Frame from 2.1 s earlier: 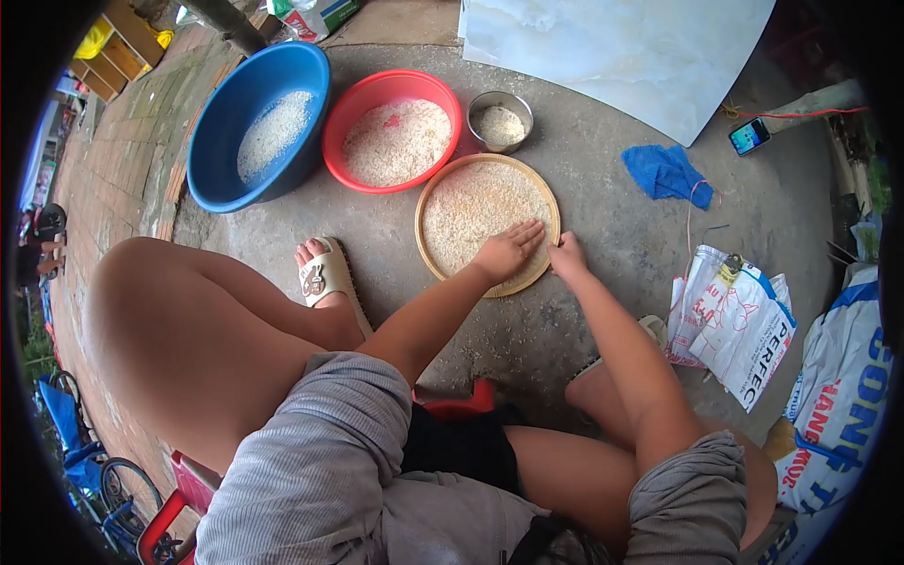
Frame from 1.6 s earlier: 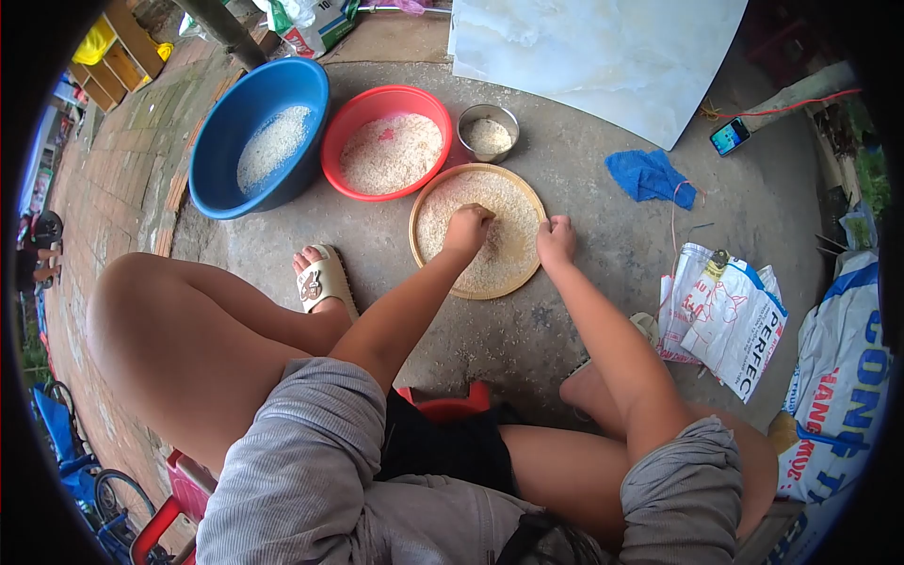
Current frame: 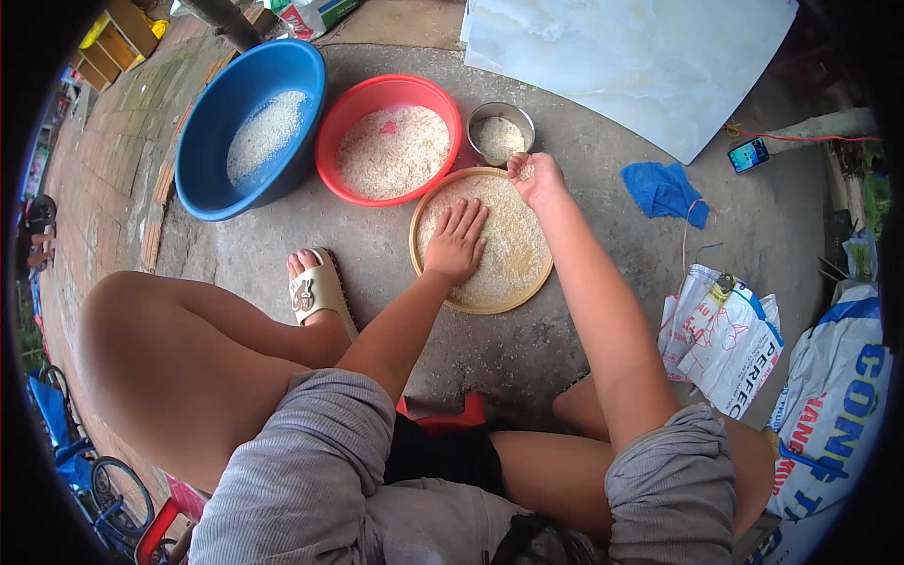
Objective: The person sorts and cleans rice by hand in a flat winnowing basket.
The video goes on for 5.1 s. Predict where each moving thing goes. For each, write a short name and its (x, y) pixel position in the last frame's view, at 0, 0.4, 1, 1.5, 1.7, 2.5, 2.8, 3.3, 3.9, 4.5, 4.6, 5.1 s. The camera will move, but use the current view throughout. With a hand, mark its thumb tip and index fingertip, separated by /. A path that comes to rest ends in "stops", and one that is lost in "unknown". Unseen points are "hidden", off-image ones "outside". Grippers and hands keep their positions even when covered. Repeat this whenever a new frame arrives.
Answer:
right hand: (529, 159)/(518, 155) (526, 121)/(514, 117) (523, 94)/(517, 113) (521, 195)/(520, 185) (512, 234)/(511, 213) (485, 275)/(482, 258) (478, 240)/(478, 234) (468, 269)/(461, 254) (469, 248)/(470, 235) (473, 249)/(477, 244) (454, 245)/(458, 240) (518, 248)/(521, 240)

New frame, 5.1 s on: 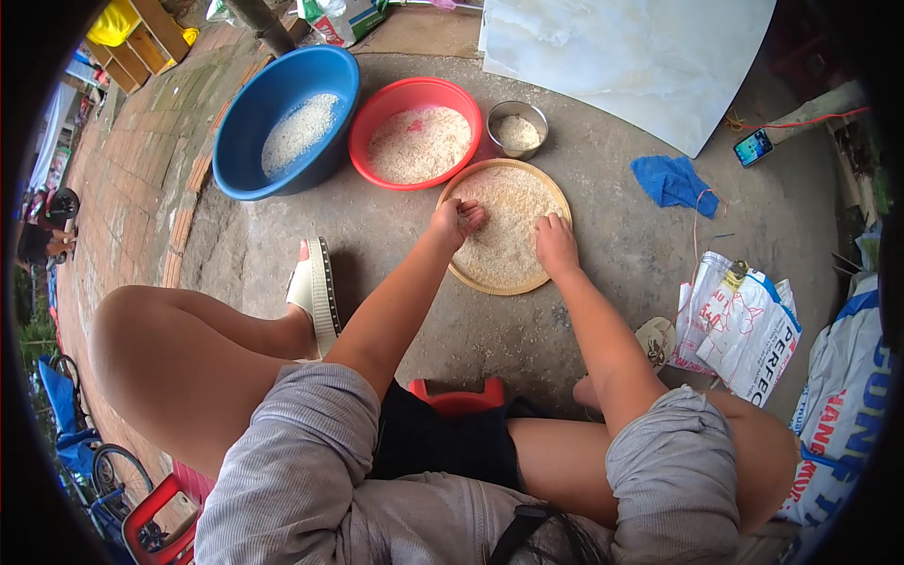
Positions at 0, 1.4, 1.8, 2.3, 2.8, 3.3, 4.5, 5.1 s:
round woven winnowing basket: (504, 226) (504, 226) (504, 226) (504, 226) (504, 226) (504, 226) (523, 232) (712, 80)
left hand: (458, 200)/(474, 203) (478, 191)/(495, 193) (532, 202)/(524, 205) (504, 202)/(491, 179) (504, 212)/(497, 184) unknown
right hand: (535, 231)/(538, 224) (504, 193)/(506, 193) (505, 209)/(497, 210) (524, 186)/(512, 184) (535, 133)/(525, 127) (534, 105)/(523, 121) (587, 230)/(592, 234) (813, 161)/(794, 169)

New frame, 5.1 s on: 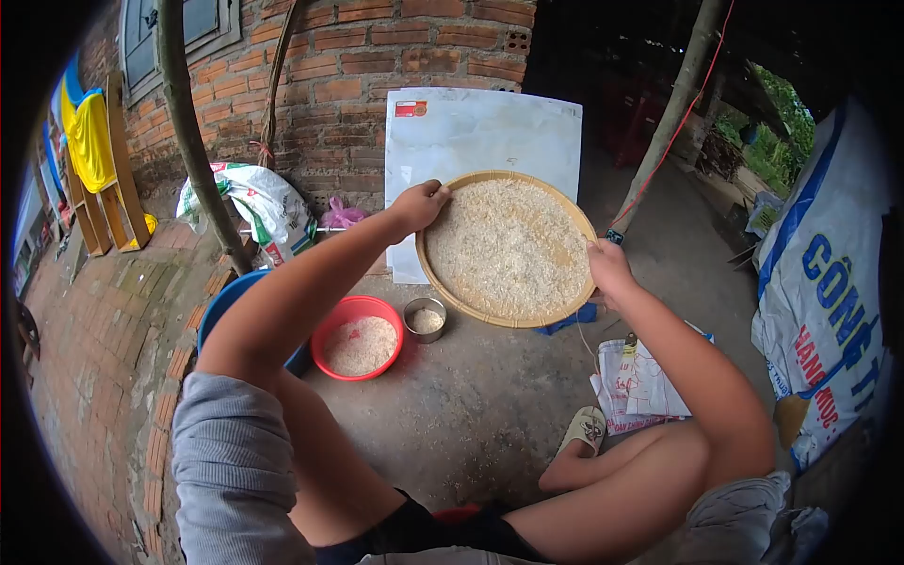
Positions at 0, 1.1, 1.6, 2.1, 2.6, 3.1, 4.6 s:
round woven winnowing basket: (507, 249) (465, 230) (463, 240) (441, 242) (493, 255) (489, 255) (496, 250)
left hand: (447, 195)/(443, 198) (378, 192)/(386, 185) (382, 202)/(390, 204) (379, 199)/(387, 206) (410, 209)/(415, 214) (410, 211)/(411, 212) (413, 197)/(409, 190)
right hand: (586, 245)/(579, 257) (543, 197)/(530, 192) (547, 210)/(537, 207) (548, 219)/(535, 218) (575, 231)/(568, 239) (576, 235)/(574, 240) (590, 229)/(590, 221)

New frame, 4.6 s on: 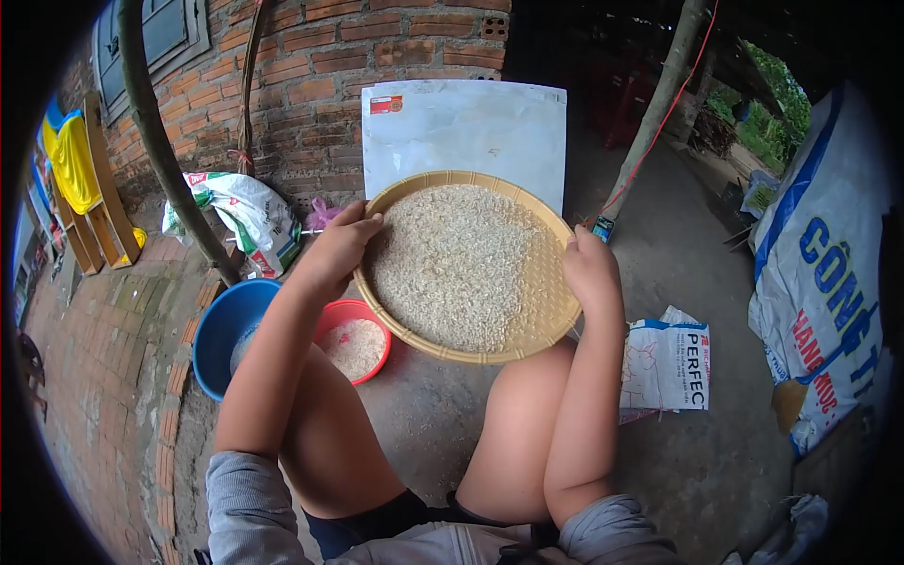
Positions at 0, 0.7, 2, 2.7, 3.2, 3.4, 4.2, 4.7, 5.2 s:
round woven winnowing basket: (468, 266) (433, 221) (436, 389) stops
left hand: (376, 217)/(375, 206) (355, 212)/(357, 211) (401, 386)/(396, 378) (421, 369)/(428, 370) (400, 372)/(413, 369) (405, 373)/(418, 370) (404, 376)/(417, 375) (411, 367)/(424, 368) (405, 376)/(419, 376)
right hand: (568, 238)/(570, 226) (509, 202)/(498, 198) (474, 382)/(470, 371) (442, 389)/(442, 386) (450, 387)/(442, 374) (436, 385)/(434, 379) (446, 399)/(445, 397) (445, 384)/(442, 377) (457, 401)/(453, 397)

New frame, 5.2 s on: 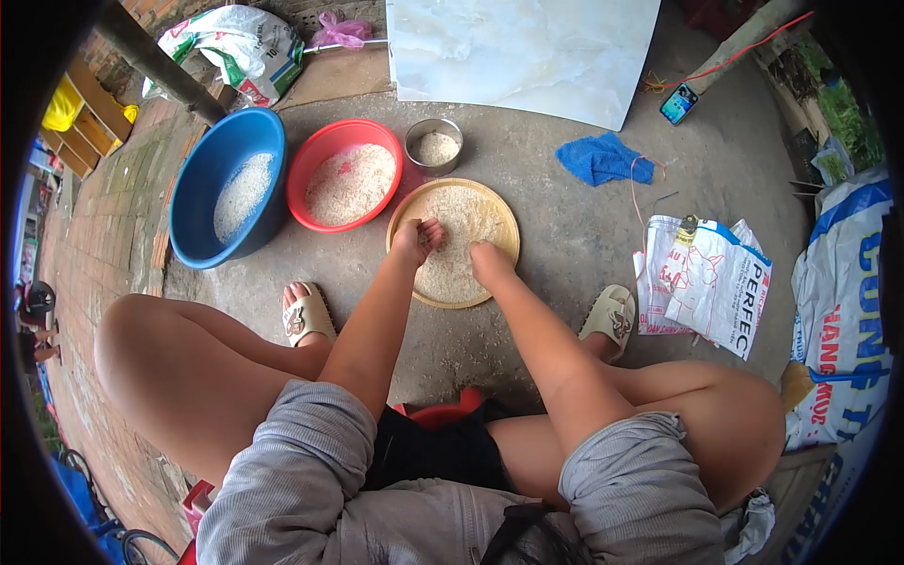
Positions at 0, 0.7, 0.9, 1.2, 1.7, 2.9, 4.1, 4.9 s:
left hand: (417, 219)/(434, 221) (420, 224)/(435, 226) (420, 223)/(435, 226) (426, 221)/(439, 224) (418, 222)/(435, 224) (429, 206)/(430, 202) (431, 233)/(421, 208) (394, 236)/(385, 228)
right hand: (479, 260)/(475, 255) (468, 254)/(469, 243) (474, 263)/(474, 254) (445, 236)/(445, 234) (477, 262)/(478, 255) (505, 229)/(493, 228) (464, 150)/(447, 152) (513, 220)/(520, 216)

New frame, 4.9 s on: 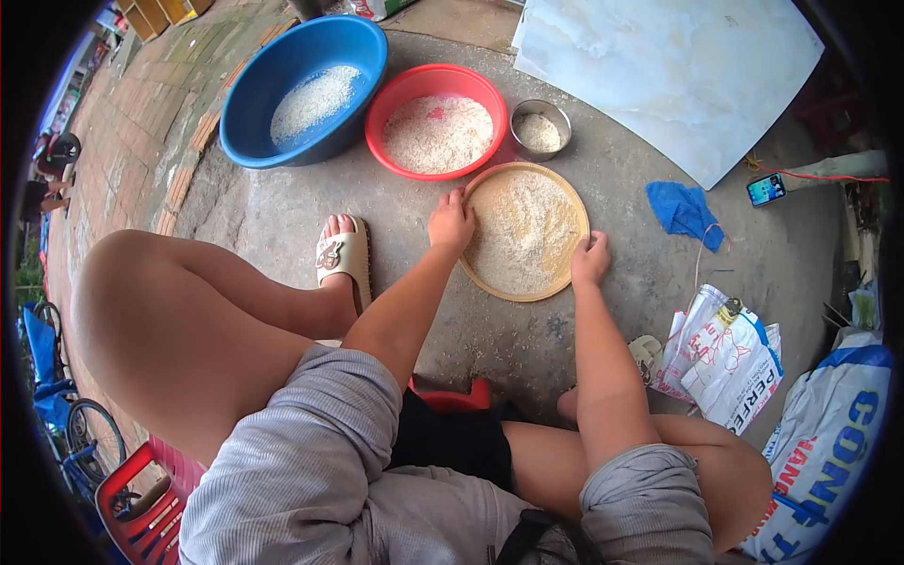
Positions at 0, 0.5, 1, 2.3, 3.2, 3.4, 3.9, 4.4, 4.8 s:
round woven winnowing basket: (523, 232) (524, 189) (375, 85) (489, 134) (538, 230) stops
left hand: (468, 205)/(462, 192) (458, 151)/(464, 145) (293, 86)/(296, 76) (415, 97)/(419, 84) (482, 158)/(476, 158) (413, 119)/(422, 123) (385, 129)/(395, 129) (428, 128)/(441, 127) (416, 124)/(430, 121)
right hand: (589, 236)/(595, 234) (614, 190)/(611, 191) (471, 148)/(476, 138) (613, 155)/(567, 136) (583, 228)/(606, 232) (554, 159)/(561, 154) (461, 131)/(473, 126) (472, 130)/(462, 134) (467, 127)/(455, 124)

